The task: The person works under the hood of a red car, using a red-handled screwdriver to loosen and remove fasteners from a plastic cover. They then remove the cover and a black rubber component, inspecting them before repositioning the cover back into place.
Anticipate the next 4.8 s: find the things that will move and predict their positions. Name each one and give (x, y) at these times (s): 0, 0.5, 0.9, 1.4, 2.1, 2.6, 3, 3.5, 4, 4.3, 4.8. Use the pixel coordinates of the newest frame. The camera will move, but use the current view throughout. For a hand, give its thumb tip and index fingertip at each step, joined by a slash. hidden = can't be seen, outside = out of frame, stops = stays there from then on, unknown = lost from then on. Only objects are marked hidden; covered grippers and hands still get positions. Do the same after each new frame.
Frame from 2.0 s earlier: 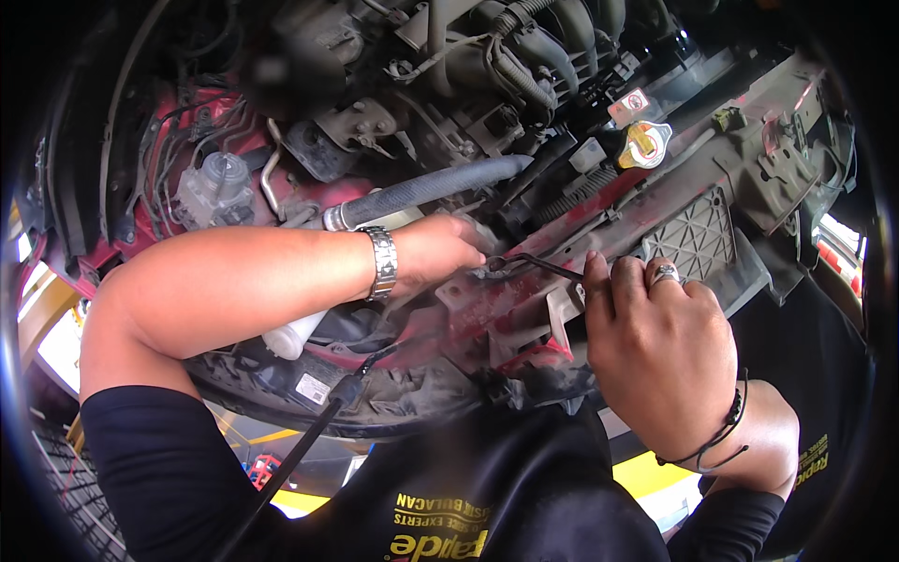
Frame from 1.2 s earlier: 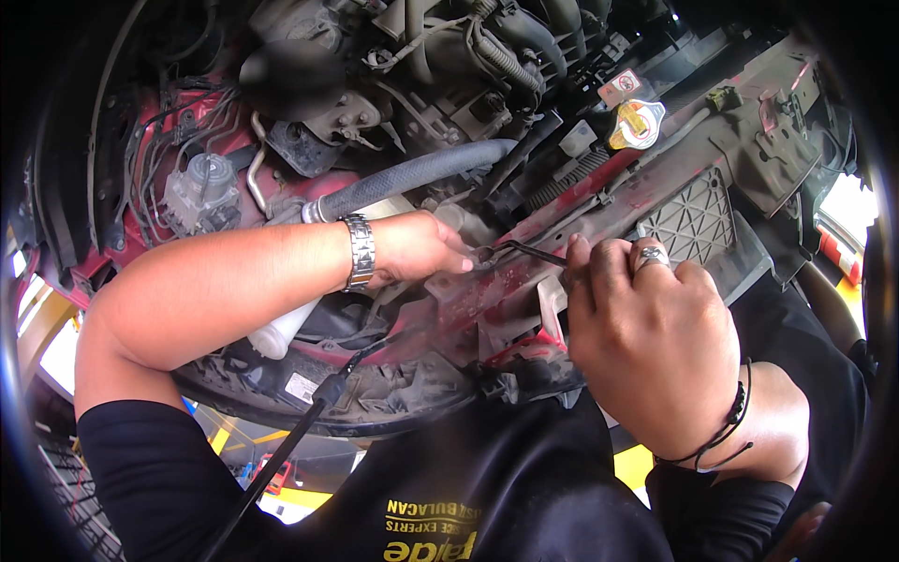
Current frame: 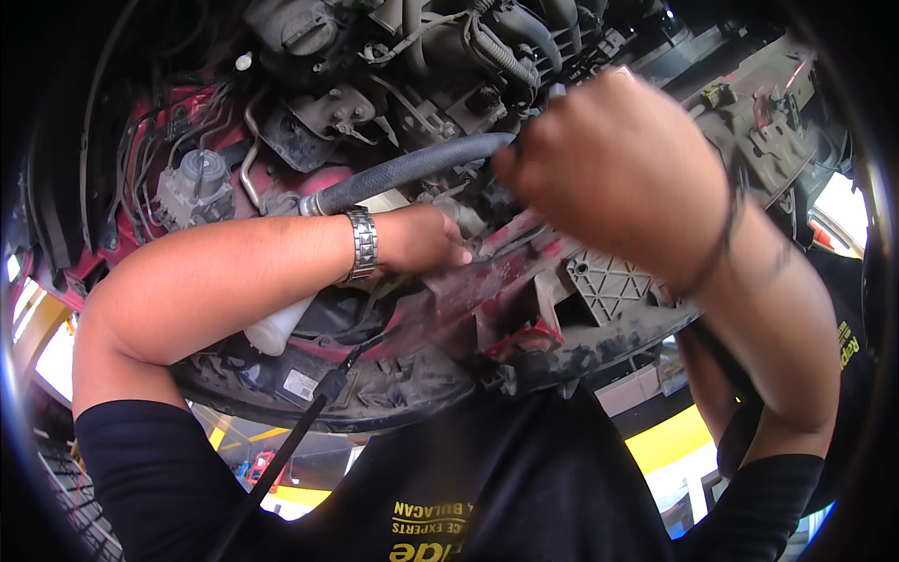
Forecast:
left hand: (466, 260)/(457, 266) (466, 248)/(466, 254) (460, 245)/(464, 253) (461, 233)/(464, 248) (467, 236)/(463, 241) (436, 256)/(426, 257) (386, 285)/(376, 272) (136, 206)/(160, 198) (311, 239)/(282, 194) (319, 215)/(288, 179) (305, 179)/(291, 155)
right hand: (538, 169)/(538, 165) (569, 192)/(564, 187) (562, 162)/(564, 155) (565, 161)/(562, 157) (393, 238)/(398, 224) (225, 207)/(273, 201) (231, 224)/(284, 222) (226, 248)/(270, 228) (277, 205)/(293, 180) (288, 209)/(298, 202) (285, 202)/(323, 182)

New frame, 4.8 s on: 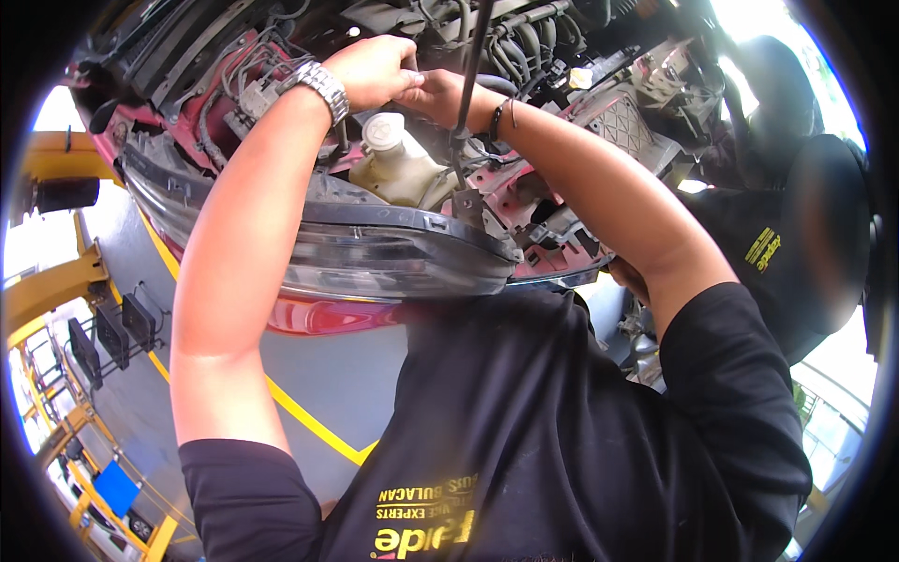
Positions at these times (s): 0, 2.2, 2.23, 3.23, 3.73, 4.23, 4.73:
red-handled screwdriver with bent shaft: hidden (471, 131) (475, 122) (650, 183) (681, 179) (648, 56) (604, 51)
left hand: (416, 79)/(401, 73) (412, 73)/(392, 48) (413, 69)/(393, 44) (543, 128)/(530, 125) (550, 135)/(542, 133) (559, 133)/(549, 135) (565, 130)/(552, 133)
right hand: (386, 100)/(398, 112) (500, 139)/(487, 129) (514, 134)/(501, 123) (640, 183)/(644, 178) (668, 185)/(662, 170) (657, 48)/(633, 34) (609, 9)/(579, 11)

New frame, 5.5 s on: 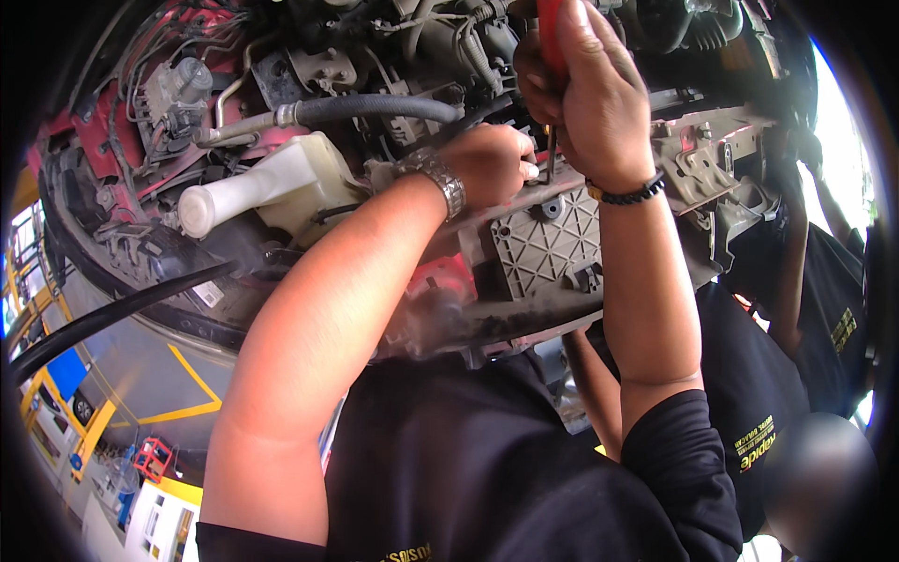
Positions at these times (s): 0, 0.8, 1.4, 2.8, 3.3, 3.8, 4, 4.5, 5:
red-handled screwdriver with bent shaft: (553, 84) (586, 208) (726, 298) (691, 286) (631, 353) (626, 341) (623, 330) (610, 335) (612, 334)
left hand: (532, 173)/(523, 168) (526, 157)/(503, 151) (504, 151)/(497, 138) (538, 305)/(558, 265) (539, 404)/(502, 326) (509, 363)/(508, 317) (494, 327)/(506, 300) stops
right hand: (571, 1)/(534, 12) (640, 212)/(568, 156) (832, 364)/(792, 310) (794, 268)/(761, 292) (692, 130)/(683, 124) (679, 134)/(662, 119) (667, 111)/(657, 114) (605, 115)/(624, 130) (605, 139)/(624, 144)

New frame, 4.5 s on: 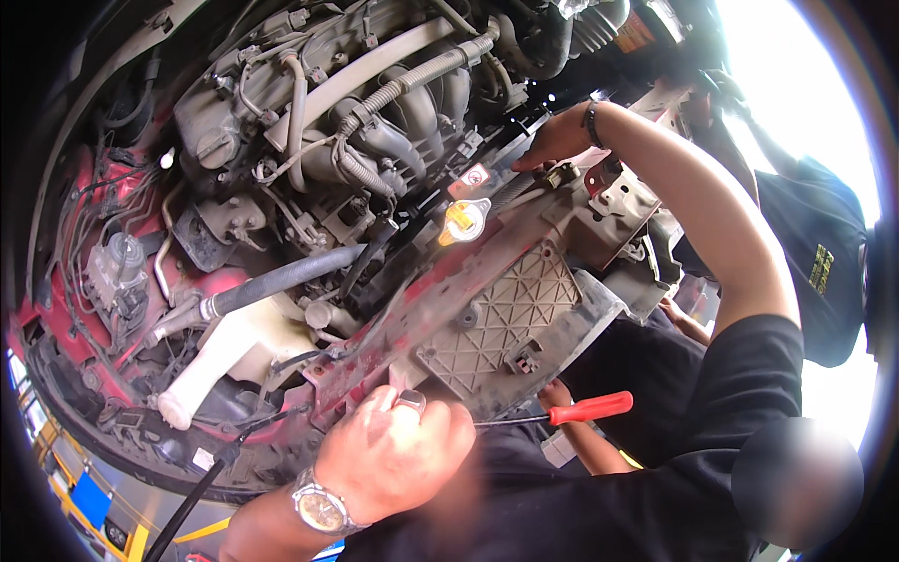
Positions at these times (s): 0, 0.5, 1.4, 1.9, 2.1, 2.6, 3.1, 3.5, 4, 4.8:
red-handled screwdriver with bent shaft: (553, 416) (560, 414) (506, 431) (506, 416) (507, 393) (430, 516) hidden hidden hidden hidden
left hand: (440, 440)/(442, 418) (445, 437)/(448, 419) (457, 451)/(480, 436) (409, 406)/(445, 374) (422, 390)/(421, 342) outside unknown
right hand: (509, 170)/(536, 170) (517, 193)/(541, 183) (657, 356)/(613, 341) (550, 465)/(526, 433) (552, 459)/(536, 440) (471, 495)/(474, 467) (523, 474)/(531, 464) (512, 478)/(521, 477) (498, 466)/(505, 462) (491, 372)/(481, 389)

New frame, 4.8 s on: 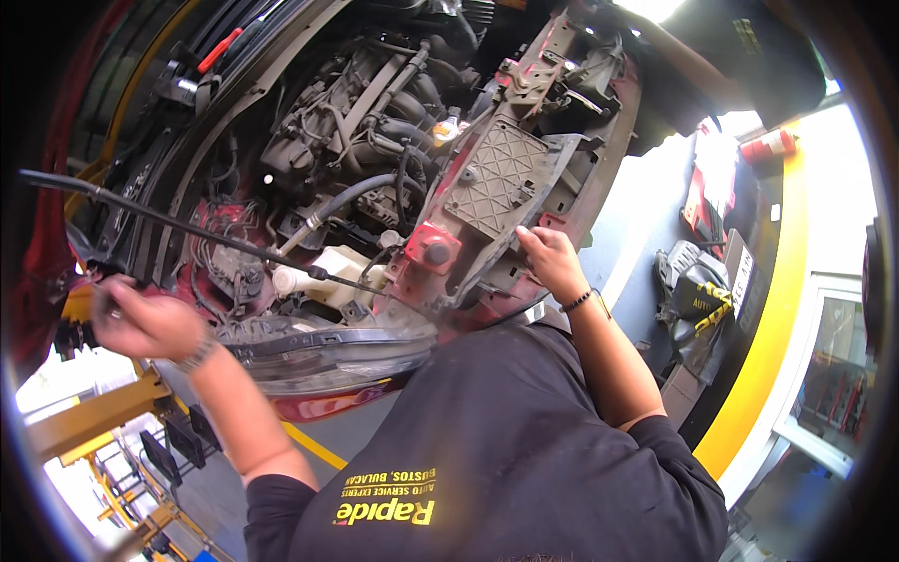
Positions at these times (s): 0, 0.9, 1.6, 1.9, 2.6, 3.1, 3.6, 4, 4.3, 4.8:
left hand: (122, 276)/(126, 266) (447, 260)/(406, 218) (400, 212)/(379, 185) (434, 264)/(408, 207) (419, 276)/(361, 255) (424, 277)/(367, 273) (425, 274)/(367, 269) (405, 291)/(357, 291) (369, 337)/(324, 355) (387, 330)/(346, 343)
right hand: (515, 229)/(520, 253) (580, 289)/(581, 303) (531, 332)/(539, 328) (535, 350)/(538, 338) (828, 267)/(852, 244) (651, 118)/(641, 109) (625, 131)/(616, 128) (619, 110)/(613, 103) (615, 97)/(608, 88) (610, 103)/(600, 96)

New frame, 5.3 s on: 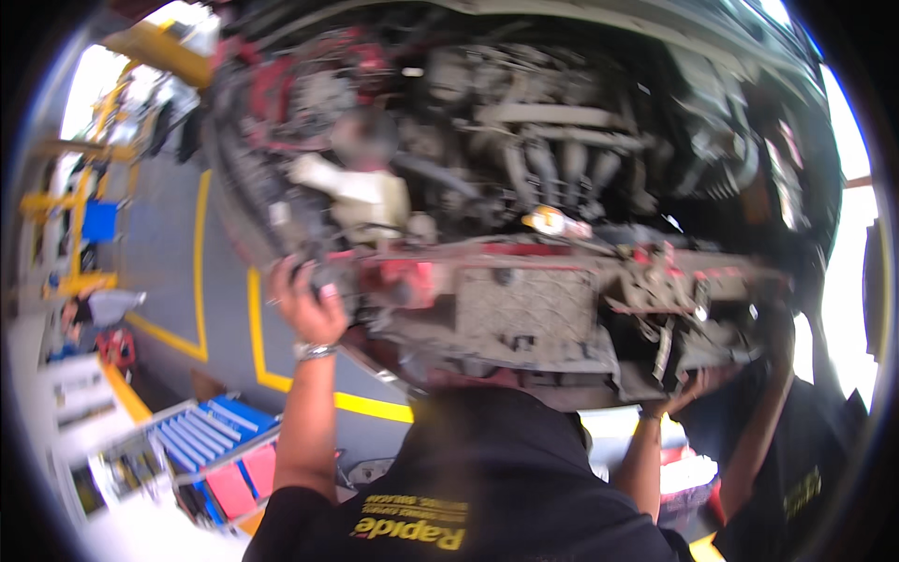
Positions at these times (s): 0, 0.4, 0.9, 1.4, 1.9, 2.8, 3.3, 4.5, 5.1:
left hand: (329, 282)/(311, 261) (342, 268)/(325, 251) (327, 261)/(309, 243) (315, 262)/(300, 244) stops
right hand: (681, 374)/(697, 366) (698, 347)/(708, 336) (684, 354)/(692, 345) (678, 366)/(690, 355) (679, 366)/(685, 355) (673, 359)/(684, 352) stops

